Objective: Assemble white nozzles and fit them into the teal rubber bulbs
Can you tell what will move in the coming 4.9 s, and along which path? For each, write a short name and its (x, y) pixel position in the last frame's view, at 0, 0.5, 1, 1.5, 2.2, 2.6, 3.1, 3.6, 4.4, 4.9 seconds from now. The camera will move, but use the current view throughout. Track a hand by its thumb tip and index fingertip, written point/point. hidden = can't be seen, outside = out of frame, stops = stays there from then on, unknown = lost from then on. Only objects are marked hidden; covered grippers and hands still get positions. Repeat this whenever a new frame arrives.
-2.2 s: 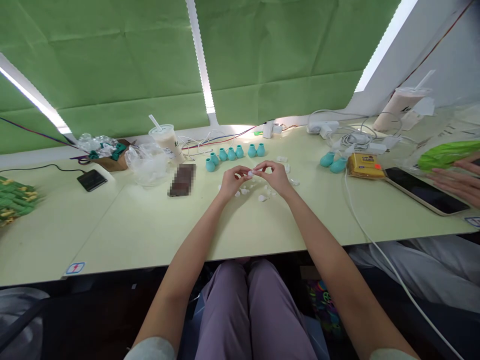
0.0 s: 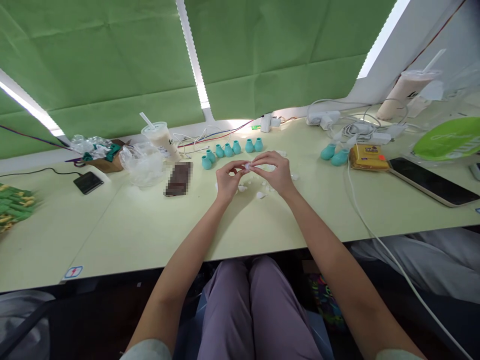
white nozzle base: (248, 166) (247, 163) (249, 165) (247, 168) (252, 173) (252, 170) (253, 170) (252, 171) (239, 172) (235, 173)
left hand: (250, 168)/(249, 164) (248, 166)/(245, 160) (251, 168)/(249, 163) (249, 168)/(248, 165) (248, 172)/(253, 170) (250, 172)/(256, 170) (250, 170)/(254, 167) (249, 171)/(254, 170) (240, 172)/(240, 173) (235, 175)/(237, 174)
right hand: (251, 167)/(250, 166) (265, 154)/(263, 154) (252, 164)/(251, 165) (251, 168)/(251, 168) (255, 173)/(250, 167) (255, 174)/(253, 167) (257, 169)/(252, 165) (254, 171)/(251, 165) (266, 183)/(264, 184) (288, 158)/(284, 155)

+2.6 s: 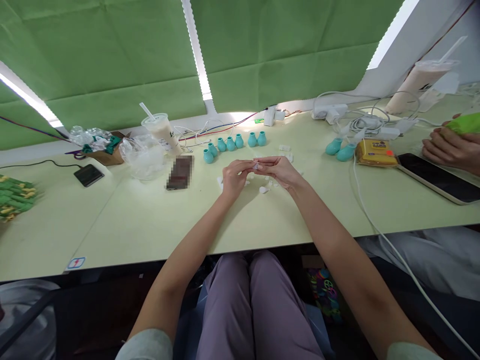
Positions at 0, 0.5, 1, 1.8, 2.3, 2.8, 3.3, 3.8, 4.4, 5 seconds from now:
white nozzle base: (255, 164) (255, 163) (255, 165) (240, 167) (237, 168) hidden hidden hidden hidden (240, 156)
left hand: (252, 166)/(258, 164) (253, 164)/(257, 160) (252, 165)/(257, 164) (242, 167)/(242, 167) (237, 169)/(239, 169) (237, 165)/(236, 162) (239, 166)/(240, 165) (241, 167)/(243, 167) (246, 167)/(247, 166) (244, 157)/(237, 155)
right hand: (258, 168)/(255, 161) (260, 162)/(255, 158) (258, 165)/(254, 159) (268, 178)/(267, 179) (292, 152)/(288, 149) (295, 151)/(294, 151) (266, 163)/(264, 166) (272, 163)/(271, 165) (270, 162)/(268, 163) (251, 155)/(251, 155)

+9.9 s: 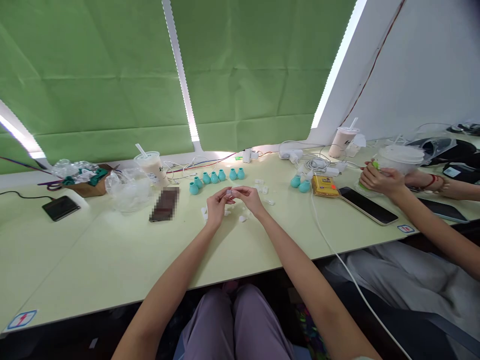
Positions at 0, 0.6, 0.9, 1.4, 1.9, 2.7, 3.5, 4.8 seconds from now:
white nozzle base: (229, 193) (230, 193) (230, 192) (230, 192) (229, 193) (231, 193) (232, 194) (215, 188)
left hand: (231, 193)/(231, 187) (228, 196)/(232, 188) (228, 194)/(231, 187) (228, 195)/(232, 187) (229, 195)/(231, 188) (232, 196)/(233, 188) (232, 196)/(233, 189) (218, 186)/(218, 184)

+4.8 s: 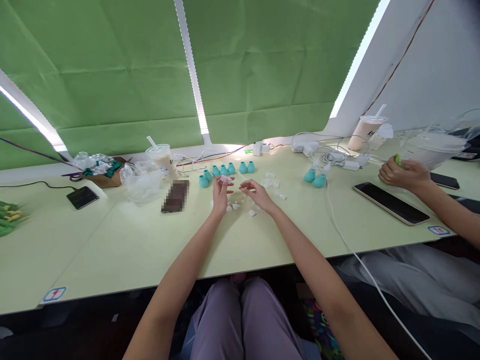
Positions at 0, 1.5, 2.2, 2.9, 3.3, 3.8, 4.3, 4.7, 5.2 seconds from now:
white nozzle base: (224, 180) (243, 189) (221, 178) (225, 183) (238, 187) (234, 180) (235, 184) (235, 187) (237, 188)
white nozzle tip: hidden hidden hidden (239, 195) (249, 183) (244, 186) stops
left hand: (227, 179)/(227, 177) (244, 192)/(244, 188) (224, 180)/(223, 179) (228, 183)/(226, 180) (240, 189)/(240, 186) (236, 183)/(235, 176) (239, 185)/(234, 182) (239, 189)/(238, 184) (242, 191)/(241, 186)
right hand: (241, 189)/(240, 187) (247, 182)/(246, 182) (244, 202)/(244, 203) (240, 197)/(235, 192) (247, 183)/(249, 181) (245, 185)/(245, 182) (245, 184)/(245, 182) (244, 188)/(245, 185) (245, 190)/(246, 187)

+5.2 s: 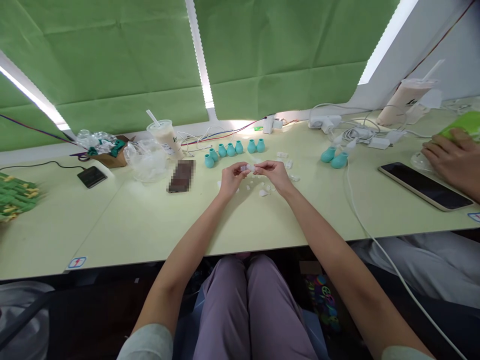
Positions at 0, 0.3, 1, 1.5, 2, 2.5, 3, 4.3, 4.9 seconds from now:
teal rubber bulb: (209, 161) (209, 161) (209, 161) (209, 161) (209, 161) (208, 162) (207, 165) (244, 168) (247, 171)
white nozzle base: (245, 168) (245, 169) (247, 170) (247, 168) (264, 162) stops
white nozzle tip: (251, 167) (251, 169) (252, 170) (251, 168) (260, 161) (257, 161) (255, 162) (261, 166) (257, 165)
left hand: (250, 171)/(249, 166) (251, 172)/(250, 167) (252, 172)/(251, 168) (252, 169)/(250, 165) (229, 161)/(230, 157) (212, 165)/(213, 158) (211, 168)/(212, 161) (253, 171)/(249, 161) (256, 175)/(251, 165)
right hand: (254, 169)/(255, 167) (255, 171)/(255, 168) (255, 171)/(256, 169) (253, 167)/(250, 163) (263, 159)/(261, 155) (263, 160)/(260, 156) (261, 161)/(258, 158) (268, 161)/(265, 160) (266, 162)/(263, 156)

